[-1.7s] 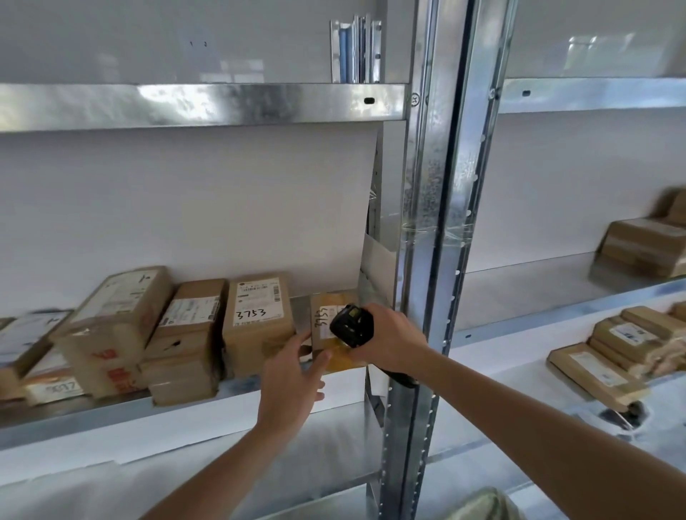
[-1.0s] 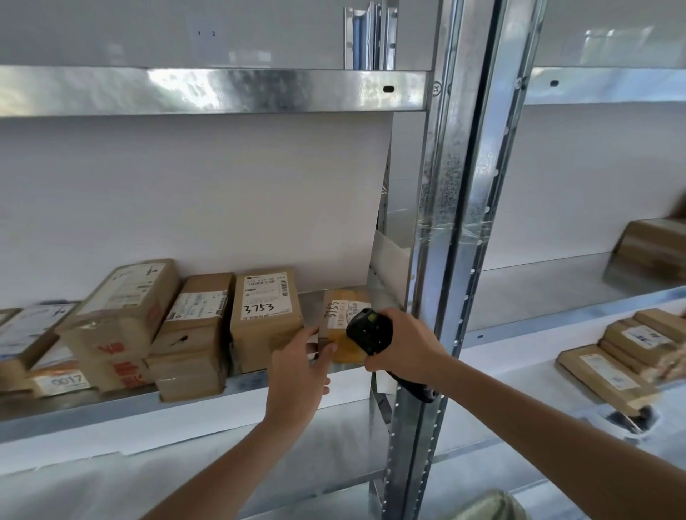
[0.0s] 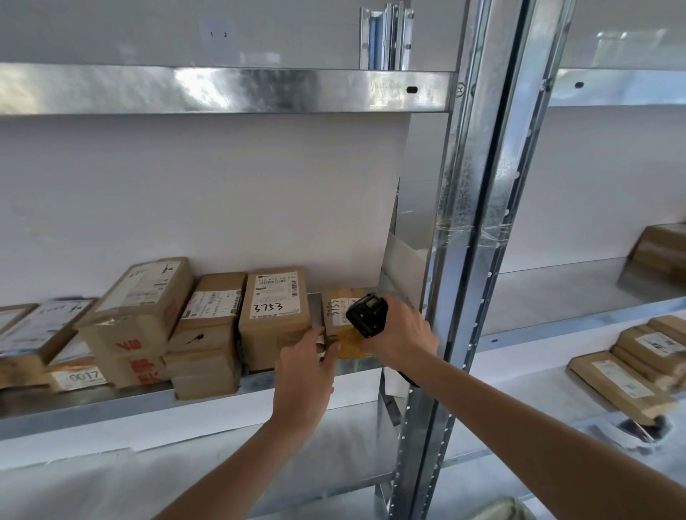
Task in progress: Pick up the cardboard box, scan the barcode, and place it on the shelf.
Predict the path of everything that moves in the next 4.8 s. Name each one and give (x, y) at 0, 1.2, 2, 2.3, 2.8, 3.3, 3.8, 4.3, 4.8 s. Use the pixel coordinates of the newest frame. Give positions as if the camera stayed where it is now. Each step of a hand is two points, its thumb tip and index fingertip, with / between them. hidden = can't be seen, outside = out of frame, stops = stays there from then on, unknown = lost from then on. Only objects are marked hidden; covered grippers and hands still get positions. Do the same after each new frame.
black handheld barcode scanner: (370, 318) (251, 317) hidden hidden hidden hidden hidden hidden hidden
left hand: (337, 339)/(329, 325) (157, 350)/(153, 360) unknown
right hand: (361, 341)/(377, 302) (224, 357)/(253, 293) unknown

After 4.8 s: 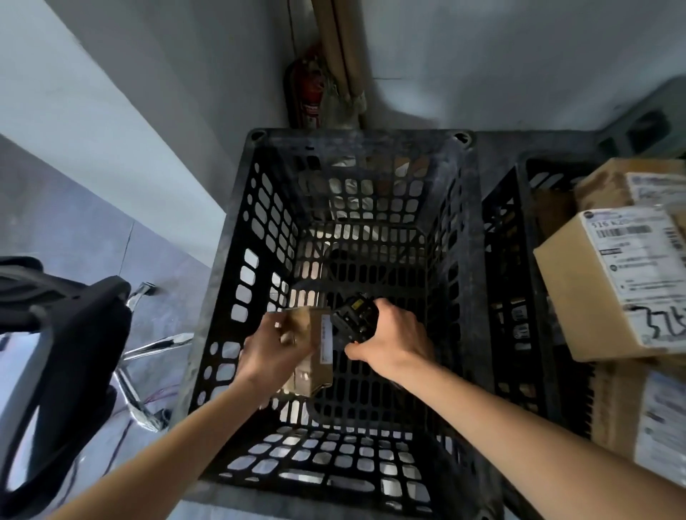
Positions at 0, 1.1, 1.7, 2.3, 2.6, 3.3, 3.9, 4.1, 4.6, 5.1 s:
black handheld barcode scanner: (358, 319) (330, 312) (376, 311) (599, 505) hidden hidden hidden hidden hidden hidden
small flat cardboard box with white label: (309, 350) (285, 314) (313, 315) outside hidden hidden hidden hidden hidden hidden
left hand: (320, 338)/(293, 313) (291, 326)/(278, 289) (289, 306)/(289, 285) (406, 513)/(394, 363) outside unknown
right hand: (345, 351)/(367, 318) (310, 354)/(318, 289) (343, 352)/(361, 292) outside/(549, 438) unknown

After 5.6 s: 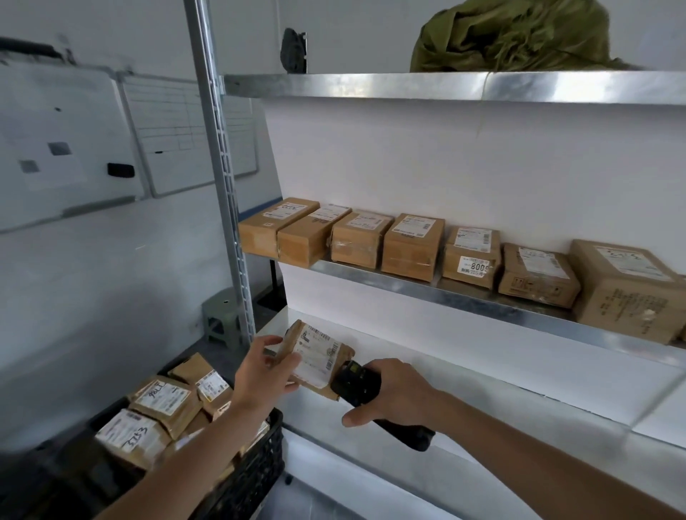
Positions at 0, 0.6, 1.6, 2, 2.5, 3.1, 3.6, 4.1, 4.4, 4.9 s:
black handheld barcode scanner: (362, 388) (315, 349) (293, 349) (291, 340) (295, 332) (300, 329) (273, 342) (235, 382) (253, 400) (255, 412)
small flat cardboard box with white label: (316, 358) (289, 341) (278, 343) (282, 334) (285, 324) stops
cardboard box with white label and small number sticker: (258, 433) (258, 433) (258, 433) (258, 433) (258, 433) (258, 433) (258, 433) (258, 433) (258, 433) (241, 430)
left hand: (300, 357)/(287, 341) (281, 350)/(271, 329) (275, 347)/(267, 347) (275, 340)/(272, 334) (278, 329)/(276, 322) (279, 326)/(275, 319) (245, 342)/(239, 339) (190, 393)/(182, 392) (212, 417)/(207, 422) (231, 423)/(227, 421)
right hand: (341, 423)/(357, 390) (299, 369)/(307, 348) (283, 361)/(290, 344) (283, 353)/(287, 339) (285, 344)/(292, 331) (292, 340)/(298, 327) (260, 356)/(270, 339) (222, 401)/(232, 381) (242, 419)/(249, 401) (250, 430)/(249, 412)

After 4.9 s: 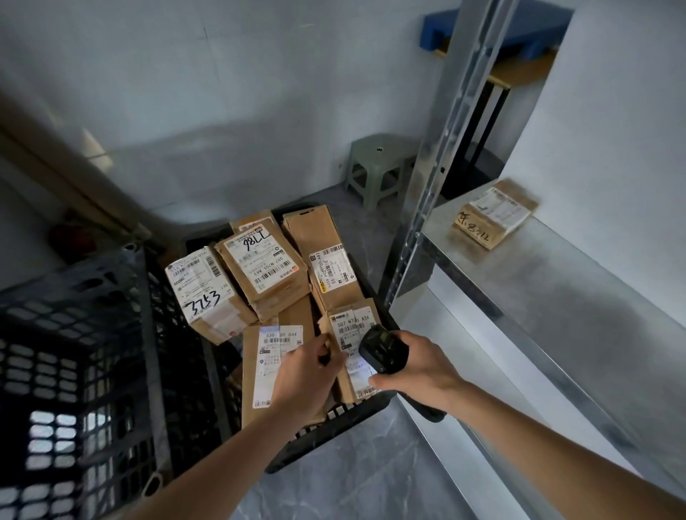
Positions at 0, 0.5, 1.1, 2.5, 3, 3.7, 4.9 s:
black handheld barcode scanner: (387, 354) (405, 349) (414, 428) hidden hidden hidden hidden
cardboard box with white label and small number sticker: (354, 347) (356, 333) (352, 362) outside outside outside (655, 301)
left hand: (343, 351)/(339, 339) (342, 335)/(329, 306) (315, 395)/(306, 326) unknown
right hand: (370, 384)/(376, 346) (381, 387)/(389, 341) (365, 486)/(382, 408) unknown

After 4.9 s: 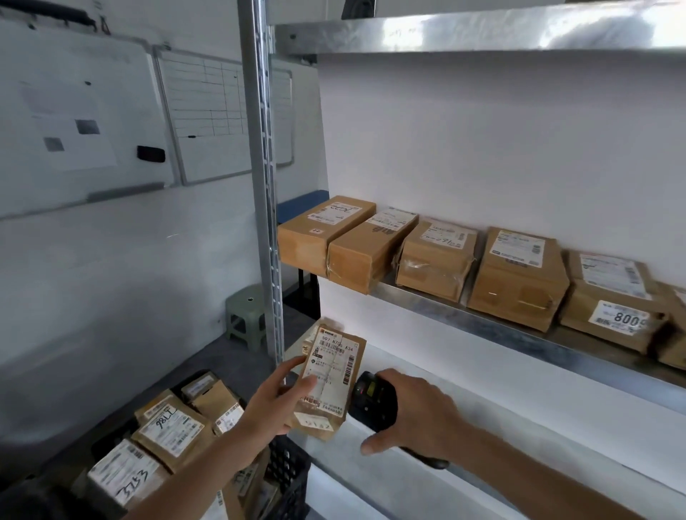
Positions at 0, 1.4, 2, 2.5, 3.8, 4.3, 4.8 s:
black handheld barcode scanner: (376, 402) (357, 368) (355, 357) (356, 359) (195, 473) (148, 472) (135, 477)
cardboard box with white label and small number sticker: (327, 381) (343, 363) (345, 351) stops
cardboard box marked 3753: (128, 475) (128, 475) (128, 475) (128, 475) (128, 475) (120, 476) (114, 479)
left hand: (315, 379)/(310, 358) (333, 366)/(330, 351) (330, 352)/(329, 340) (324, 348)/(320, 336) (115, 494)/(112, 482) (116, 492)/(104, 484) (116, 497)/(117, 488)
right hand: (356, 449)/(368, 387) (345, 380)/(355, 357) (344, 370)/(356, 346) (343, 373)/(355, 350) (191, 509)/(197, 463) (144, 504)/(145, 467) (131, 510)/(131, 476)

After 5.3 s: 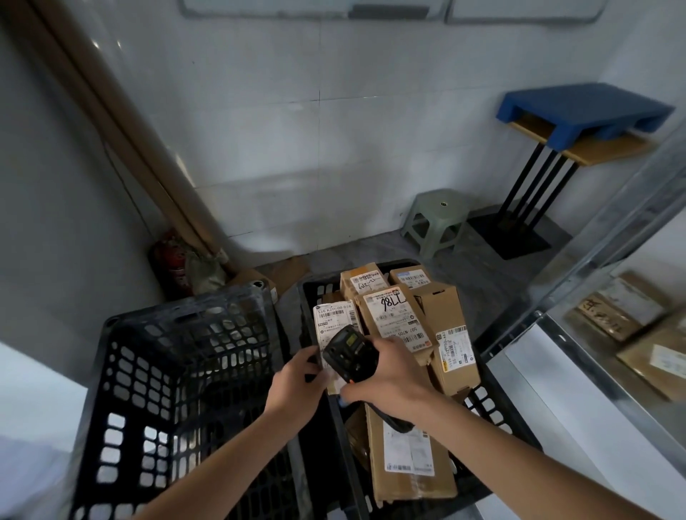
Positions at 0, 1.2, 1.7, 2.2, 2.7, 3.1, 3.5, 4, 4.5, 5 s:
black handheld barcode scanner: (353, 358) (387, 415) outside hidden hidden hidden hidden hidden hidden outside
cardboard box marked 3753: (337, 340) (358, 373) (577, 498) hidden hidden hidden hidden hidden hidden outside
left hand: (329, 362)/(320, 341) (333, 391)/(334, 374) outside/(527, 493) unknown
right hand: (345, 396)/(351, 361) (346, 457)/(370, 405) outside unknown

